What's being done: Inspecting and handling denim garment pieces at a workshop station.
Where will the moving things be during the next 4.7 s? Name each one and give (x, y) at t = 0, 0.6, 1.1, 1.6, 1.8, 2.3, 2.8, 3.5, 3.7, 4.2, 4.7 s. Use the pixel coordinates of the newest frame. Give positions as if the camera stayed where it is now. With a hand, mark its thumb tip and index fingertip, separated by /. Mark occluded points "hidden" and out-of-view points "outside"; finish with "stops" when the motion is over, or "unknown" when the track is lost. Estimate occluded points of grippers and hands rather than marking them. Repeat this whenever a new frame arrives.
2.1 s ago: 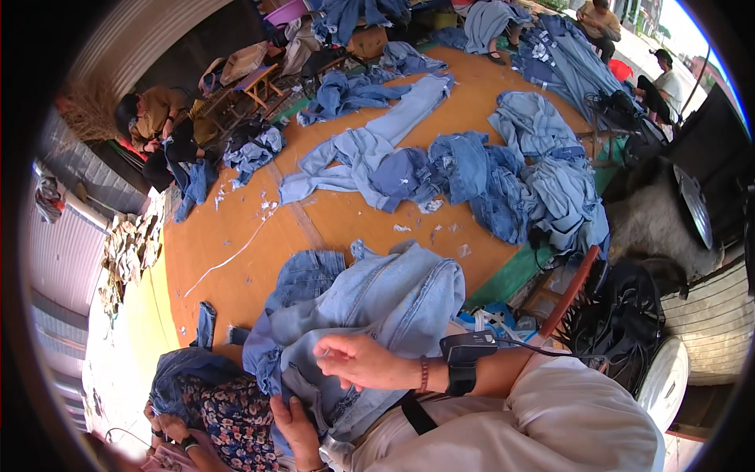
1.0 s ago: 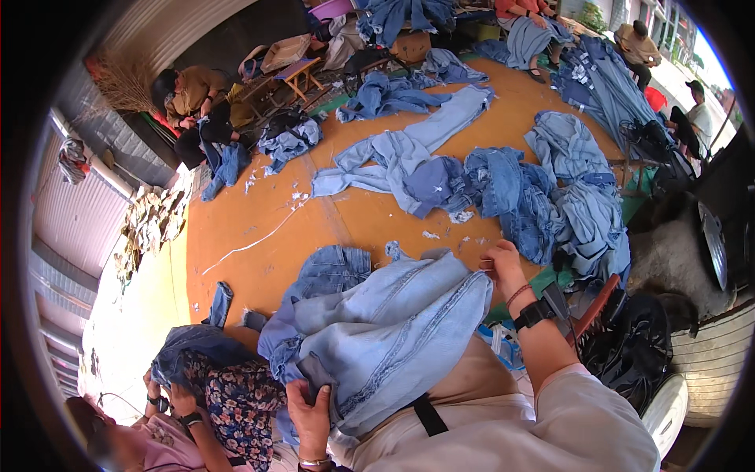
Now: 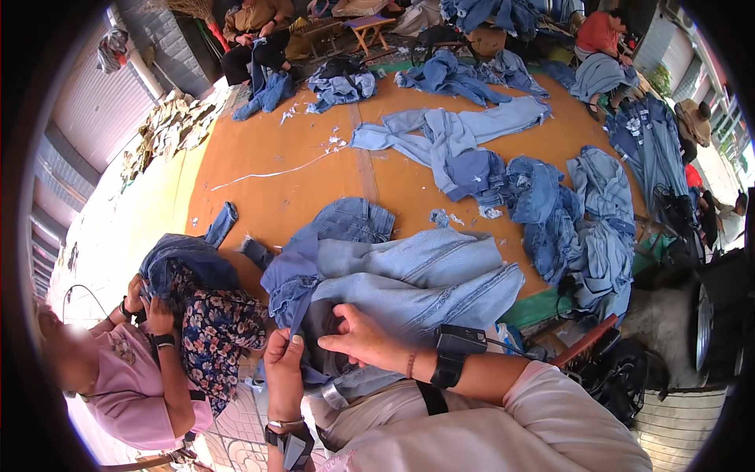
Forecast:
light blue inside-out jeans: (377, 293) (372, 305) (354, 304) (343, 310) (348, 313) (358, 301) (340, 320) (348, 309) (341, 310) (340, 318) (335, 313)
left hand: (295, 336)/(297, 336) (309, 327)/(299, 327) (272, 319)/(281, 314) (271, 334)/(286, 338) (291, 338)/(296, 339) (289, 325)/(294, 327) (304, 381)/(272, 352) (274, 326)/(277, 319) (271, 334)/(263, 317) (284, 362)/(272, 333) (285, 328)/(331, 300)
right hand: (321, 338)/(332, 316) (329, 358)/(322, 351) (353, 332)/(358, 333) (335, 314)/(337, 318) (326, 287)/(328, 291) (349, 315)/(342, 310) (338, 315)/(333, 289) (345, 343)/(339, 342) (346, 344)/(340, 342) (350, 337)/(344, 325) (334, 366)/(337, 290)

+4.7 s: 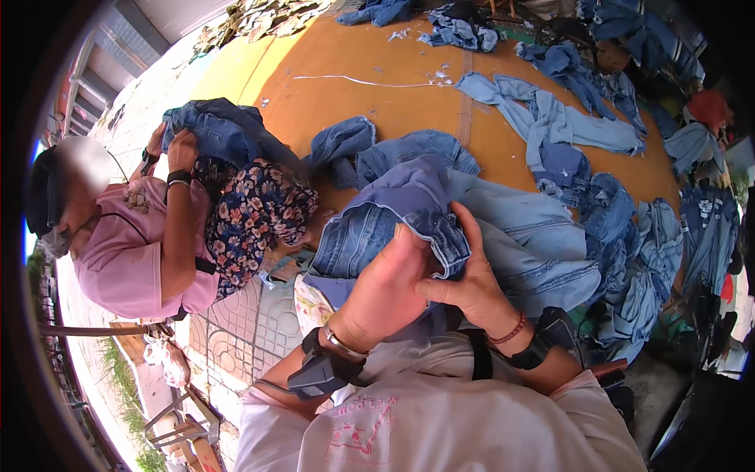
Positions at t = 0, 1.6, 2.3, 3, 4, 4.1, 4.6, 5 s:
light blue inside-out jeans: (448, 230) (455, 251) (463, 235) (463, 233) (437, 252) (431, 253) (425, 245) (426, 246)
left hand: (397, 223)/(453, 214) (294, 270)/(293, 246) (470, 296)/(492, 289) (462, 299)/(478, 294) (359, 205)/(368, 204) (357, 204)/(367, 201) (362, 212)/(371, 209) (361, 193)/(351, 191)
right hand: (419, 287)/(445, 209) (527, 230)/(497, 214) (514, 237)/(518, 240) (524, 240)/(522, 253) (505, 269)/(503, 245) (504, 270)/(502, 247) (487, 230)/(490, 202) (486, 210)/(468, 206)

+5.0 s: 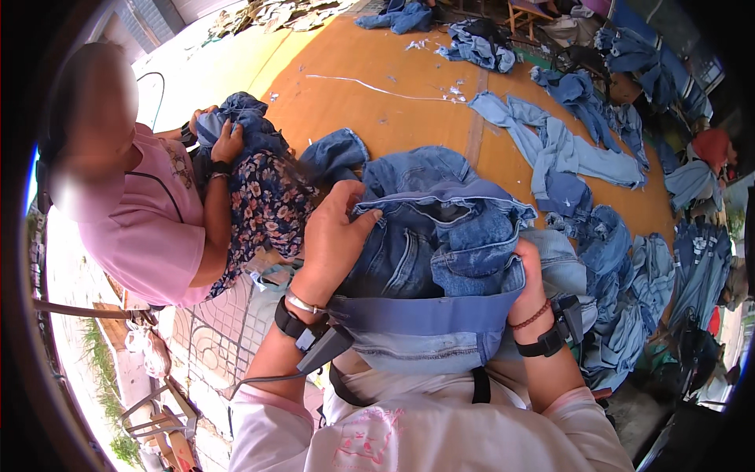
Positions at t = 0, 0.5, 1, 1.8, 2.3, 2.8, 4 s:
light blue inside-out jeans: (436, 271) (430, 274) (426, 277) (427, 280) (431, 278) (443, 275) (496, 271)
left hand: (374, 210)/(364, 206) (392, 260)/(398, 244) (388, 259)/(396, 247) (383, 261)/(394, 250) (402, 266)/(406, 249) (414, 276)/(408, 258) (454, 254)/(462, 247)
right hand: (498, 239)/(481, 233) (476, 219)/(448, 217) (465, 218)/(439, 217) (462, 221)/(434, 219) (464, 220)/(438, 215) (518, 218)/(525, 193) (563, 323)/(565, 324)

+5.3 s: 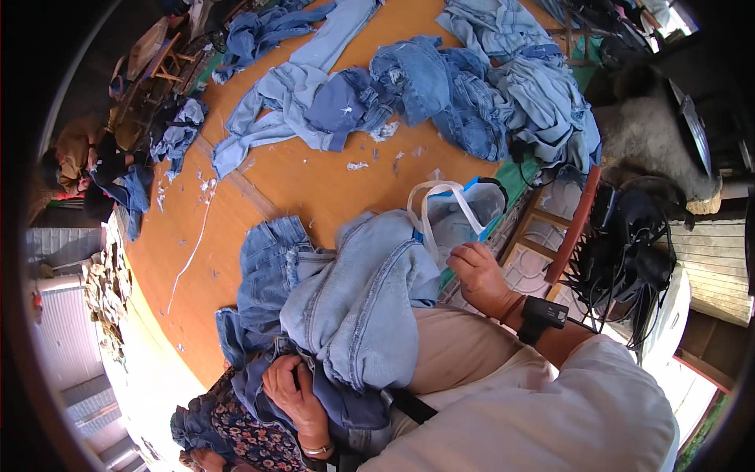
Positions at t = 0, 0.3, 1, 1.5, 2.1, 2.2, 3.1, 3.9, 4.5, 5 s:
light blue inside-out jeans: (348, 313) (351, 312) (357, 309) (353, 306) (360, 302) (345, 313) (353, 308) (356, 308) (351, 308) (334, 355)
blue and white plastic tote bag: (460, 222) (459, 231) (464, 254) (461, 258) (468, 256) (448, 263) (460, 256) (467, 261) (458, 253) (457, 275)
right hand: (462, 272)/(449, 261) (469, 221)/(466, 219) (442, 250)/(442, 249) (438, 235)/(438, 235) (435, 228)/(433, 224) (436, 231)/(435, 227) (429, 240)/(430, 237) (436, 244)/(437, 243) (467, 238)/(465, 233) (400, 295)/(374, 271)

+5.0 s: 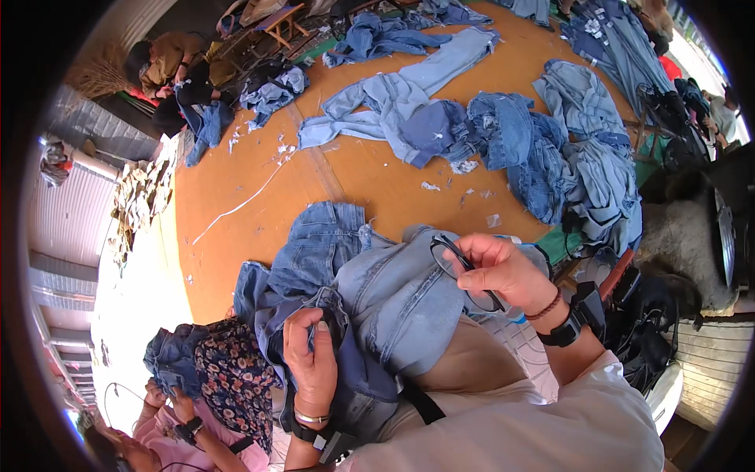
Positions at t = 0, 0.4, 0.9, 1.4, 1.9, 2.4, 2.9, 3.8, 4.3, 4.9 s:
light blue inside-out jeans: (372, 324) (333, 367) stops
black-framed eyeglasses: (465, 273) (359, 346) (360, 333) (360, 336) (357, 360) outside outside hidden hidden hidden
left hand: (320, 327)/(317, 316) (344, 347)/(335, 333) (331, 342)/(321, 338) (346, 351)/(338, 341) (303, 371)/(304, 371) outside unknown
right hand: (460, 283)/(445, 258) (374, 357)/(352, 332) (375, 329)/(378, 318) (374, 319)/(370, 311) (396, 301)/(389, 311) outside unknown

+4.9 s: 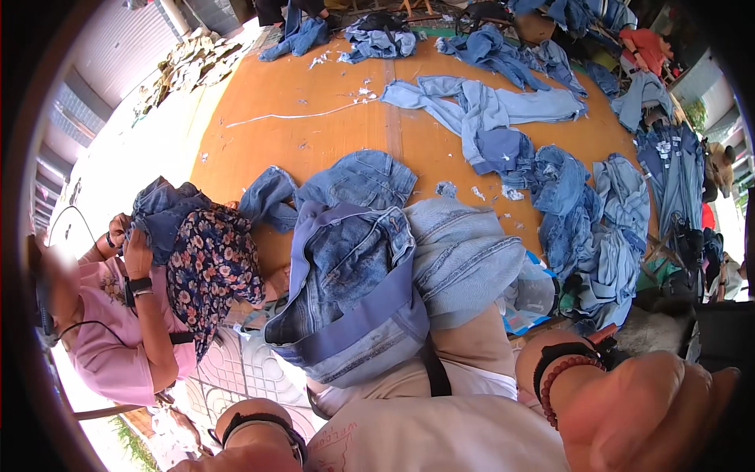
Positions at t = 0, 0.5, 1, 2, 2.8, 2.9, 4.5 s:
light blue inside-out jeans: (389, 286) (389, 286) (389, 286) (458, 255) (453, 250) stops
blue and white plastic tote bag: (530, 295) (530, 295) (530, 295) (478, 300) (455, 316) (455, 316) (456, 332)

